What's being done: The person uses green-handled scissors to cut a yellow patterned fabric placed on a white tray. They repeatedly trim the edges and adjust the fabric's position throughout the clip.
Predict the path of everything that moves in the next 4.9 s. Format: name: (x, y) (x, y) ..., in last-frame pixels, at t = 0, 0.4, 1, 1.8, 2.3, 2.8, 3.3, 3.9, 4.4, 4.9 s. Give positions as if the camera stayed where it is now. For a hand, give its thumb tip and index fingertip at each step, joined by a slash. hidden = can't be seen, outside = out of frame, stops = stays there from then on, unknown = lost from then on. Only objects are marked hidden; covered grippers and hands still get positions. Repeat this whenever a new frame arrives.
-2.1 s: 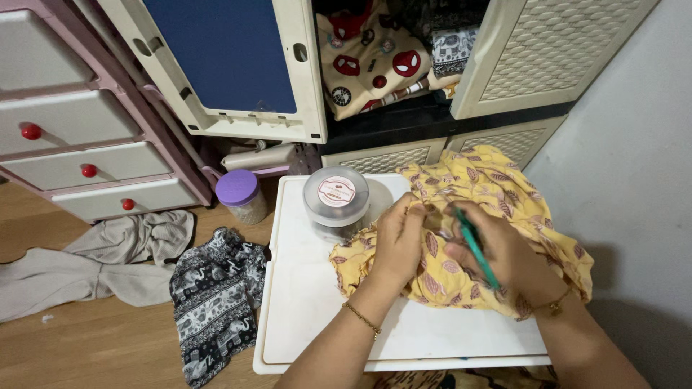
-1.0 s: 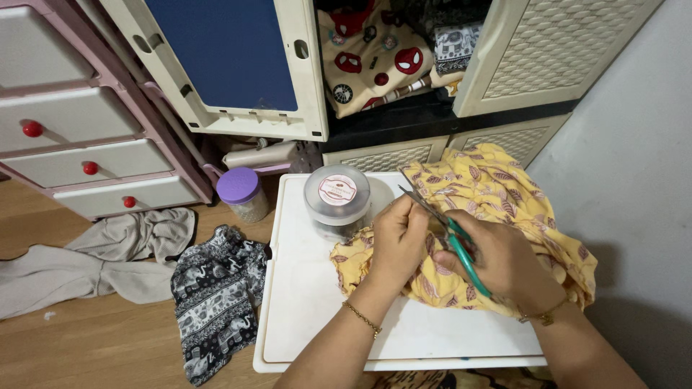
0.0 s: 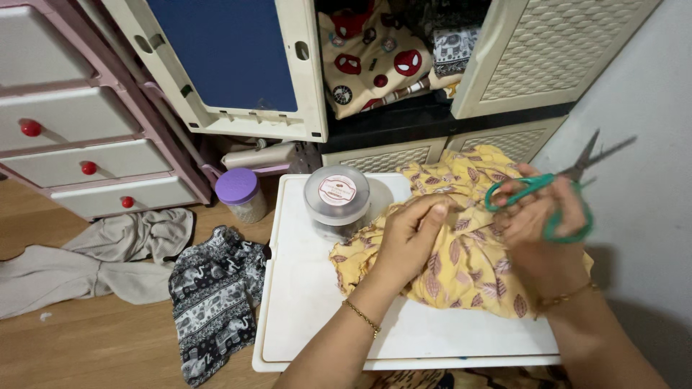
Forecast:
green-handled scissors: (564, 179) (504, 194) (491, 197) (485, 170) (481, 179) (497, 176) (457, 214) (450, 219) stops
yellow leaf-patterned fabric: (471, 233) (464, 238) (464, 239) (460, 239) (459, 239) (463, 237) (469, 226) stops
left hand: (444, 208)/(453, 206) (454, 229)/(444, 202) (439, 218)/(425, 219) (433, 210)/(431, 201) (422, 206)/(424, 212) (433, 210)/(438, 220) (408, 195)/(413, 201) (409, 199)/(412, 205) (407, 199)/(410, 205) (411, 203)/(415, 210)
right hand: (557, 184)/(525, 175) (459, 225)/(469, 201) (451, 228)/(461, 208) (442, 202)/(453, 178) (436, 205)/(454, 182) (449, 201)/(460, 181) (445, 246)/(446, 216) (432, 250)/(445, 224) (436, 246)/(457, 247) (432, 260)/(442, 222)

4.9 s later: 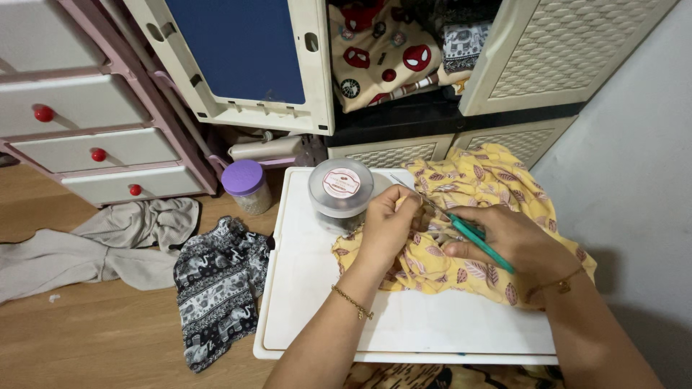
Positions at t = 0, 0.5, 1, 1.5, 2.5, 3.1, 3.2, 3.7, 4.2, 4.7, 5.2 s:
green-handled scissors: (453, 219) (453, 218) (491, 180) (545, 165) (493, 195) (506, 186) (504, 187) (461, 205) (455, 212) (454, 215) (495, 182)
yellow leaf-patterned fabric: (470, 220) (469, 221) (461, 232) (467, 234) (461, 235) (461, 234) (460, 234) (465, 228) (469, 225) (468, 225) (462, 233)
left hand: (417, 198)/(421, 205) (414, 200)/(420, 207) (437, 201)/(436, 192) (442, 215)/(434, 214) (442, 213)/(437, 198) (440, 212)/(449, 221) (442, 208)/(448, 221) (421, 190)/(427, 196) (420, 192)/(427, 199) (418, 194)/(422, 204) (438, 204)/(441, 197)
right hand: (436, 254)/(447, 218) (446, 242)/(450, 236) (445, 216)/(454, 187) (491, 193)/(506, 166) (450, 212)/(462, 193) (454, 207)/(472, 185) (454, 207)/(471, 186) (441, 236)/(448, 203) (436, 247)/(448, 216) (439, 244)/(453, 223) (446, 214)/(458, 188)

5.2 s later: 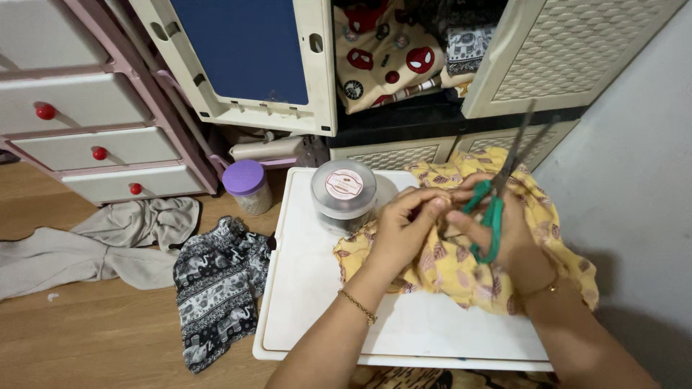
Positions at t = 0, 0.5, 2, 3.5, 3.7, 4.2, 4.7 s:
green-handled scissors: (498, 185) (570, 168) (483, 237) (480, 222) (475, 232) (474, 236) (470, 235)
left hand: (441, 206)/(444, 198) (443, 213)/(429, 213) (412, 190)/(402, 181) (420, 200)/(419, 190) (418, 198)/(409, 176) (403, 190)/(387, 161) (405, 194)/(378, 156)
right hand: (449, 216)/(461, 190) (505, 196)/(523, 168) (493, 245)/(490, 275) (500, 228)/(469, 250) (496, 239)/(469, 267) (497, 240)/(479, 269) (486, 239)/(495, 275)

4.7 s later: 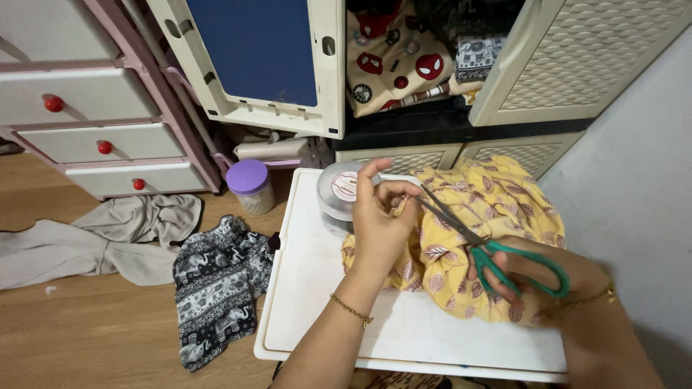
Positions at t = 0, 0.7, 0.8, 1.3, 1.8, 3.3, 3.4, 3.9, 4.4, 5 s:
green-handled scissors: (479, 244) (465, 228) (473, 219) (475, 214) (516, 204) (472, 232) (479, 217) (493, 197) (567, 180) (495, 239)
left hand: (415, 200)/(390, 161) (433, 207)/(388, 157) (438, 207)/(426, 178) (437, 207)/(436, 197) (448, 210)/(435, 205) (431, 203)/(416, 170) (439, 203)/(428, 181) (445, 201)/(441, 199) (437, 199)/(435, 205) (420, 186)/(422, 186)
right hand: (495, 249)/(503, 286) (487, 239)/(472, 277) (501, 231)/(479, 271) (525, 229)/(480, 263) (544, 229)/(486, 238) (504, 245)/(478, 277) (517, 233)/(480, 253) (517, 215)/(514, 257) (596, 161)/(533, 189) (522, 244)/(487, 273)

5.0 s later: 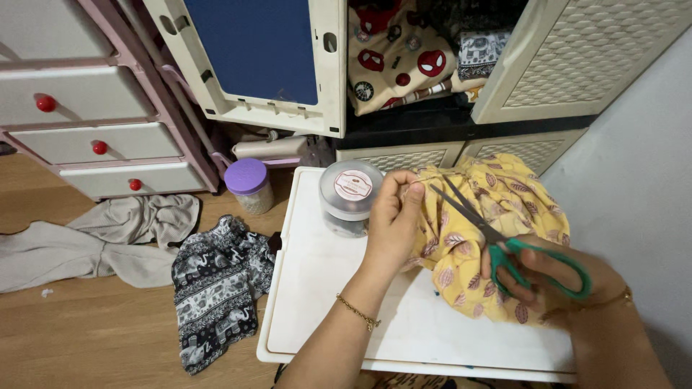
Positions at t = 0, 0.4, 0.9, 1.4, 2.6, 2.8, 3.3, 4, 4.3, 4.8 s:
green-handled scissors: (496, 239) (484, 234) (475, 238) (474, 237) (558, 187) (574, 186) (598, 190) (525, 221) (524, 210) (557, 199)
left hand: (420, 186)/(422, 186) (423, 190)/(423, 184) (415, 186)/(422, 198) (411, 187)/(422, 201) (436, 202)/(438, 214) (437, 200)/(438, 217) (438, 201)/(426, 215) (461, 224)/(443, 220) (462, 239)/(452, 220) (458, 232)/(447, 217)
right hand: (524, 244)/(488, 273) (511, 241)/(488, 271) (499, 254)/(489, 283) (499, 260)/(492, 288) (495, 217)/(511, 188) (507, 213)/(528, 188) (531, 209)/(538, 187) (469, 231)/(491, 208) (468, 231)/(488, 208) (491, 213)/(516, 195)

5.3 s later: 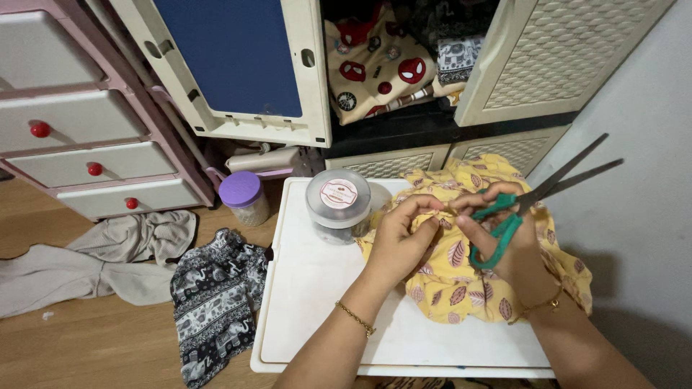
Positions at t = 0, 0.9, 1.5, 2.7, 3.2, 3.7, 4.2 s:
green-handled scissors: (523, 202) (533, 187) (534, 195) (466, 244) (466, 239) (453, 228) (491, 218)
yellow leaf-patterned fabric: (467, 242) (469, 242) (466, 241) (466, 232) (467, 231) (471, 228) (467, 235)
left hand: (436, 221)/(441, 210) (449, 227)/(450, 219) (422, 201)/(422, 199) (409, 199)/(420, 197) (401, 193)/(410, 188) (421, 208)/(425, 204) (406, 201)/(412, 203)
right hand: (459, 220)/(483, 200) (481, 222)/(486, 195) (473, 226)/(490, 196) (483, 251)/(468, 283) (490, 239)/(473, 281) (484, 242)/(451, 260) (528, 232)/(469, 258)

